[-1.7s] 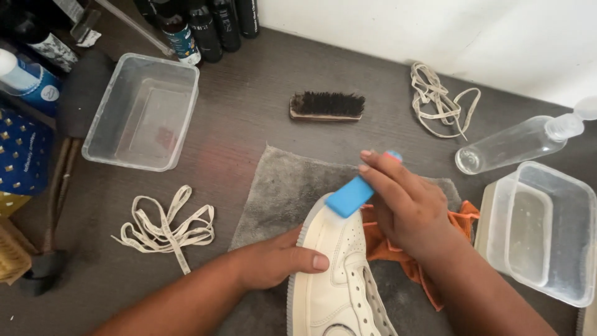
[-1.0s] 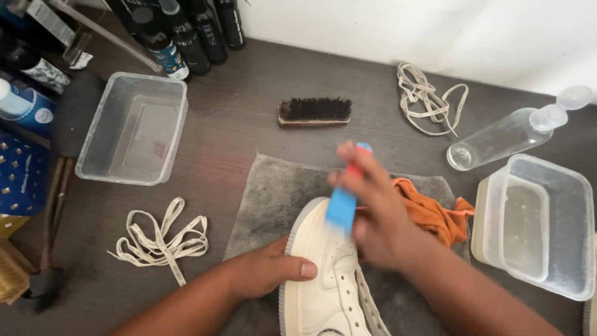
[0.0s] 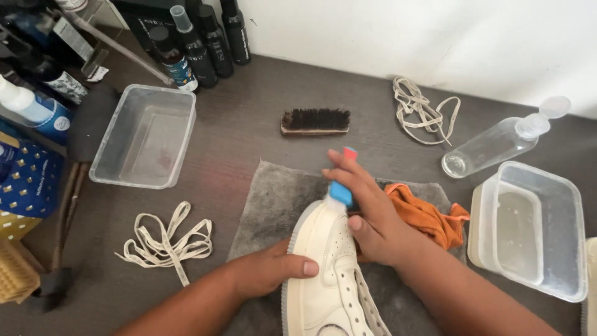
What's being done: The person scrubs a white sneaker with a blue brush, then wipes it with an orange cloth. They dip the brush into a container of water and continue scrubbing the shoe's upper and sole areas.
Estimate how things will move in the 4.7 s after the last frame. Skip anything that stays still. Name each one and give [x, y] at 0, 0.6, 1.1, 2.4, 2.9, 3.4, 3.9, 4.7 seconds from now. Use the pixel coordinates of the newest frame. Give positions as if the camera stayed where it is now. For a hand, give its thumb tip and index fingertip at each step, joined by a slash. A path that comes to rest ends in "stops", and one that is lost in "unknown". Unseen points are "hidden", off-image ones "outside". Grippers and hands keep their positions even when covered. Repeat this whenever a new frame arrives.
white sneaker: [326, 274] [326, 276] [325, 276] [321, 279] [321, 285] [322, 287] [326, 283] [325, 291]
left hand: [313, 270]/[336, 246] [313, 270]/[338, 247] [313, 257]/[339, 239] [286, 228]/[340, 227] [273, 239]/[339, 229] [279, 257]/[346, 236] [291, 272]/[341, 211] [297, 279]/[346, 223]
right hand: [348, 243]/[327, 181] [350, 260]/[326, 189] [353, 253]/[326, 188] [340, 279]/[306, 204] [321, 274]/[304, 200] [320, 277]/[302, 205] [337, 269]/[316, 203] [333, 287]/[305, 215]

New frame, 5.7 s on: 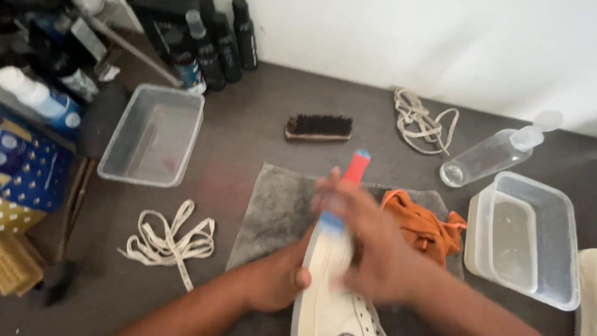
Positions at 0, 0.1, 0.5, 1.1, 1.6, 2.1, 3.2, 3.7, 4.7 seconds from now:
white sneaker: [326, 286] [322, 305] [337, 279] [330, 291] [329, 290] [328, 290] [334, 302] [337, 293] [334, 300]
blue brush with red handle: [345, 191] [331, 213] [351, 187] [344, 197] [347, 198] [349, 198] [341, 213] [349, 197] [345, 210]
left hand: [310, 268]/[343, 230] [316, 266]/[332, 243] [312, 278]/[348, 222] [316, 287]/[352, 244] [314, 288]/[348, 237] [310, 288]/[348, 234] [309, 297]/[356, 233] [311, 295]/[352, 231] [315, 299]/[350, 239]
right hand: [333, 278]/[312, 218] [339, 307]/[303, 256] [353, 266]/[323, 200] [343, 304]/[307, 217] [349, 294]/[314, 214] [355, 296]/[322, 218] [356, 303]/[313, 249] [357, 284]/[324, 222] [359, 302]/[319, 231]

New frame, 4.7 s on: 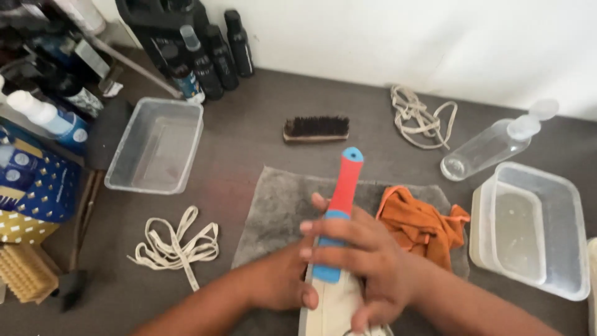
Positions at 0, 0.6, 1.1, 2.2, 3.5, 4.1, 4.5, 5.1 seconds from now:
white sneaker: [334, 303] [343, 286] [345, 282] [344, 293] [341, 293] [344, 297] [343, 309] [346, 294]
blue brush with red handle: [339, 215] [353, 188] [358, 187] [358, 201] [358, 203] [355, 203] [352, 225] [360, 192]
left hand: [313, 302]/[350, 243] [318, 304]/[348, 219] [323, 310]/[349, 223] [329, 312]/[351, 225] [330, 310]/[346, 227] [329, 307]/[352, 231] [330, 311]/[347, 217] [331, 311]/[348, 216]
right hand: [354, 304]/[314, 236] [363, 269]/[334, 204] [358, 264]/[333, 195] [373, 282]/[331, 217] [365, 282]/[335, 209] [374, 293]/[328, 222] [360, 302]/[337, 238] [361, 278]/[333, 219]

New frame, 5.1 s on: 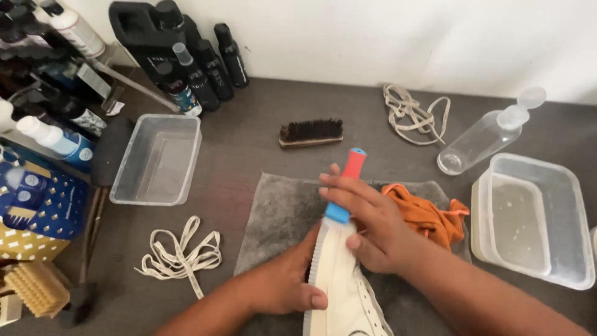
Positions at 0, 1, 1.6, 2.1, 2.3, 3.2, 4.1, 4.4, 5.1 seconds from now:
white sneaker: [340, 287] [340, 287] [336, 287] [335, 286] [338, 283] [338, 286] [336, 302] [335, 296] [337, 279]
blue brush with red handle: [347, 187] [349, 187] [343, 199] [343, 196] [345, 186] [339, 194] [330, 219] [334, 210] [373, 166]
left hand: [322, 303]/[341, 211] [324, 303]/[344, 219] [325, 304]/[347, 226] [325, 302]/[345, 223] [326, 301]/[344, 213] [323, 299]/[344, 221] [323, 303]/[339, 212] [321, 303]/[349, 224] [321, 302]/[342, 213]
right hand: [351, 270]/[323, 214] [353, 266]/[323, 215] [353, 284]/[323, 220] [349, 276]/[319, 211] [348, 235]/[323, 189] [343, 278]/[314, 217] [344, 307]/[308, 240] [349, 296]/[309, 239] [396, 220]/[358, 168]

